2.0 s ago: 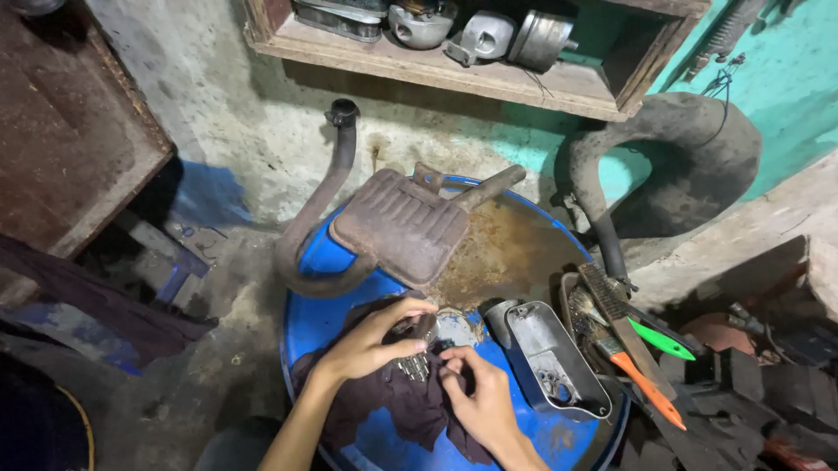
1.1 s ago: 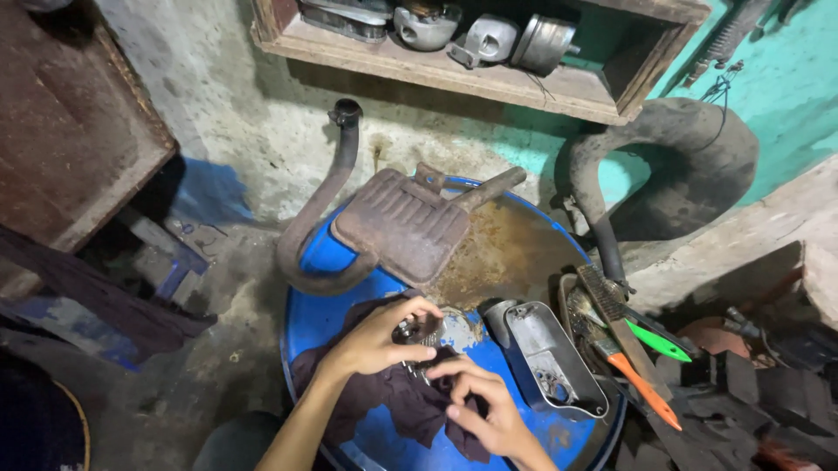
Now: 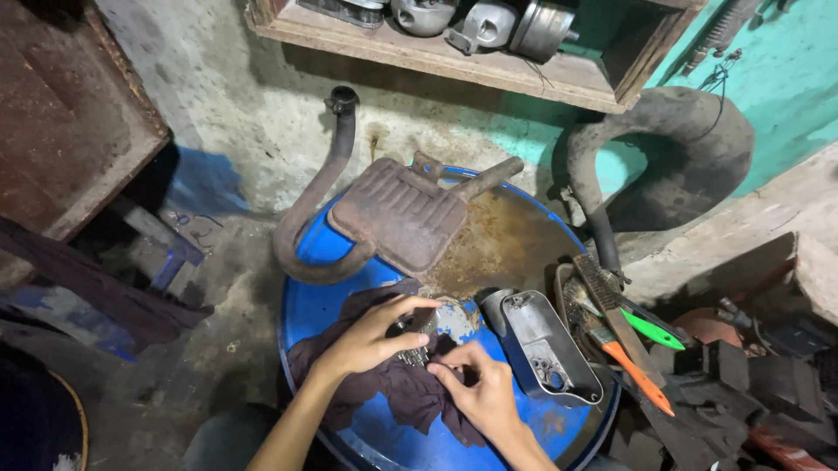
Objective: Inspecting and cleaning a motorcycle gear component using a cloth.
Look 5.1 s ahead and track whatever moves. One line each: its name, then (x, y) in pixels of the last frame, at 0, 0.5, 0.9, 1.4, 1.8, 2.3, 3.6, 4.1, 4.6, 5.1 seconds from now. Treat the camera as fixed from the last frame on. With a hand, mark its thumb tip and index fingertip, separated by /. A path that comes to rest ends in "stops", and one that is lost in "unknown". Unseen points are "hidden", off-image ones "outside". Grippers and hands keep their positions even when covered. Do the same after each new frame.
right hand: (431, 369)/(442, 364) (432, 366)/(431, 360) (427, 367)/(425, 356) (428, 365)/(446, 361) (430, 366)/(451, 369) (431, 364)/(455, 369) (430, 371)/(433, 365) (429, 374)/(428, 364) stops

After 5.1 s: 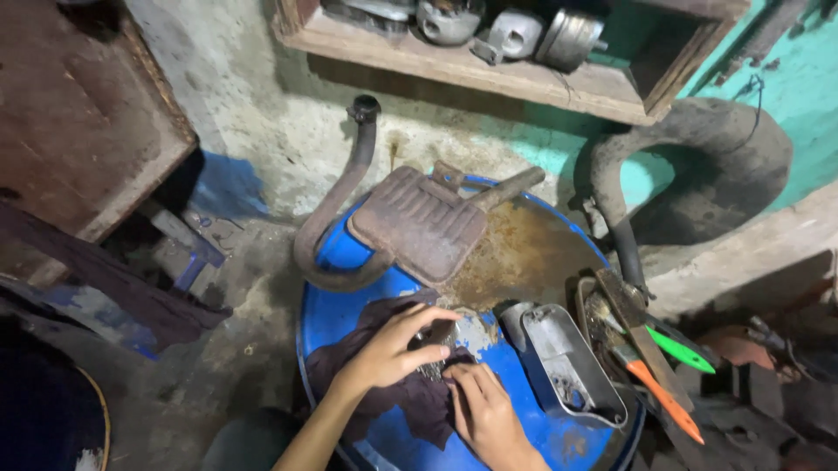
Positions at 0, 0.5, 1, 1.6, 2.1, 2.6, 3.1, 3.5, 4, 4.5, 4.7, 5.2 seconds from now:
metal gear on a shaft: (433, 338) (433, 336) (432, 337) (432, 337) (432, 337) (433, 338) (431, 337) (431, 337) (431, 339) (417, 357) (416, 363) (422, 358)
left hand: (448, 351)/(460, 320) (445, 350)/(461, 320) (446, 350)/(459, 319) (445, 349)/(460, 320) (445, 349)/(460, 320) (446, 349)/(460, 319) (446, 349)/(460, 320) (444, 350)/(459, 320) (445, 351)/(459, 320) (412, 398)/(447, 348) (406, 402)/(444, 357) (413, 392)/(450, 348)
right hand: (452, 386)/(446, 372) (450, 387)/(444, 376) (454, 364)/(453, 359) (451, 377)/(448, 367) (452, 369)/(447, 363) (451, 367)/(454, 362) (452, 392)/(446, 371) (447, 378)/(455, 378) (451, 376)/(475, 384) (444, 382)/(465, 384) (441, 390)/(457, 399) (449, 384)/(471, 388)

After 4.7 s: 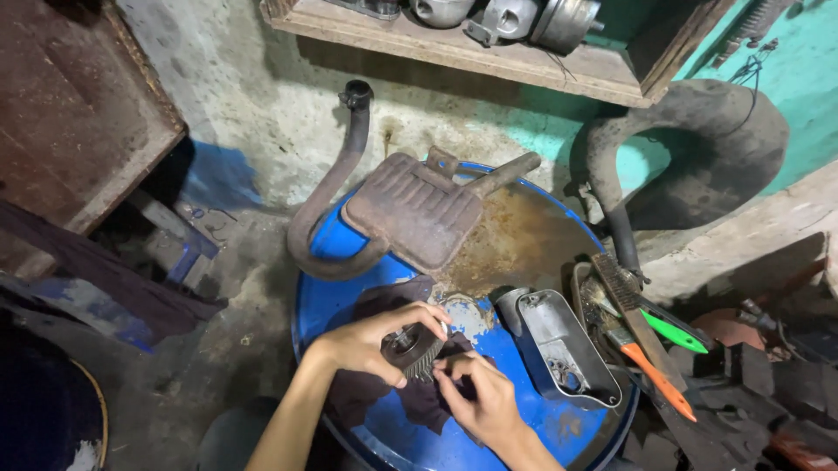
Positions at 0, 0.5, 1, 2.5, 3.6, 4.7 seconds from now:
metal gear on a shaft: (412, 348) (418, 343) (418, 336) (416, 337) (414, 335) (423, 334)
left hand: (402, 386)/(440, 342) (409, 376)/(446, 333) (423, 311)/(441, 294) (411, 320)/(416, 307) (414, 318)/(418, 303) (426, 369)/(452, 312)
right hand: (438, 375)/(454, 383) (445, 368)/(467, 372) (444, 368)/(461, 373) (448, 364)/(465, 365) (452, 355)/(451, 356) (446, 363)/(459, 366)

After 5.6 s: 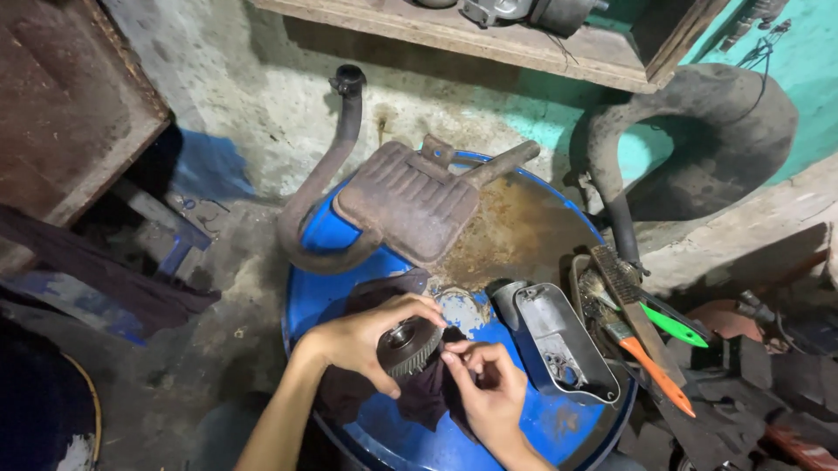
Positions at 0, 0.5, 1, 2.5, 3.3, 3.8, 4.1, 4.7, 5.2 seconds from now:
metal gear on a shaft: (410, 347) (416, 350) (438, 338) (421, 361) (389, 349) (374, 339) (418, 329) (421, 336) (421, 335)
dark purple cloth: (403, 390) (412, 390) (392, 366) (397, 390) (430, 377) (426, 361) (405, 369) (405, 369) (396, 377)
left hand: (396, 399)/(440, 329) (409, 396)/(448, 327) (446, 383)/(454, 293) (432, 343)/(440, 336) (367, 305)/(403, 312) (343, 300)/(386, 301) (415, 314)/(422, 301) (423, 315)/(419, 302) (431, 325)/(410, 283)
right hand: (450, 358)/(470, 372) (429, 380)/(455, 396) (474, 339)/(493, 347) (455, 353)/(457, 337) (475, 354)/(465, 347) (485, 362)/(476, 334) (462, 373)/(475, 381) (438, 365)/(445, 354) (432, 375)/(446, 368)

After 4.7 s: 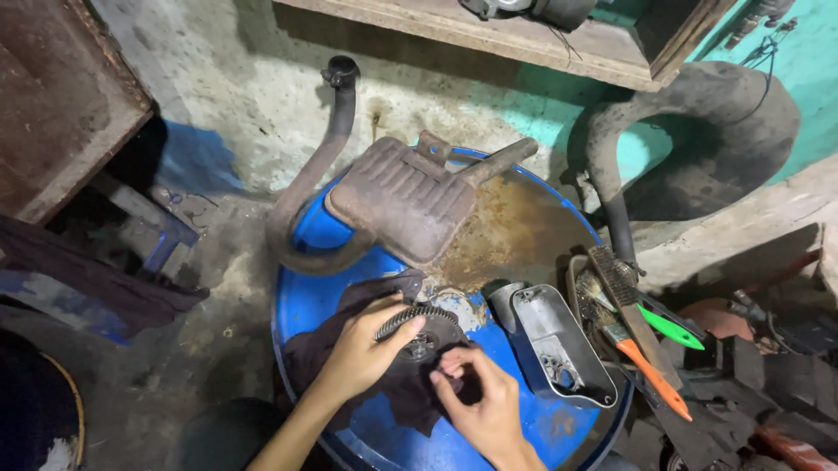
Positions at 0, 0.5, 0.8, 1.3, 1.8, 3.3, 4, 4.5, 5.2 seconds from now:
left hand: (420, 321)/(415, 308) (427, 332)/(406, 287) (421, 326)/(408, 281) (420, 318)/(416, 295) (418, 318)/(422, 305) (403, 356)/(415, 309) (413, 344)/(414, 307) (422, 337)/(418, 306) (405, 374)/(421, 293)
right hand: (434, 374)/(443, 362) (428, 384)/(443, 377) (461, 368)/(480, 360) (460, 348)/(463, 352) (438, 359)/(435, 347) (439, 358)/(460, 367) (443, 362)/(449, 369) stops

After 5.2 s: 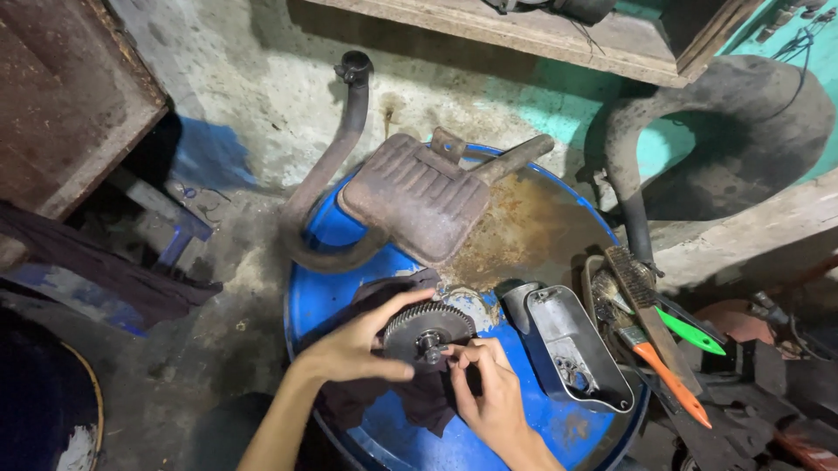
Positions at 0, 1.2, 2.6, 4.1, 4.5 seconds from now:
left hand: (416, 376)/(433, 293) (421, 345)/(434, 304) (427, 380)/(434, 291) (423, 351)/(433, 294) (425, 346)/(434, 297)
right hand: (457, 364)/(461, 372) (453, 362)/(456, 369) (463, 360)/(439, 344) (466, 358)/(465, 366) (463, 361)/(465, 368)

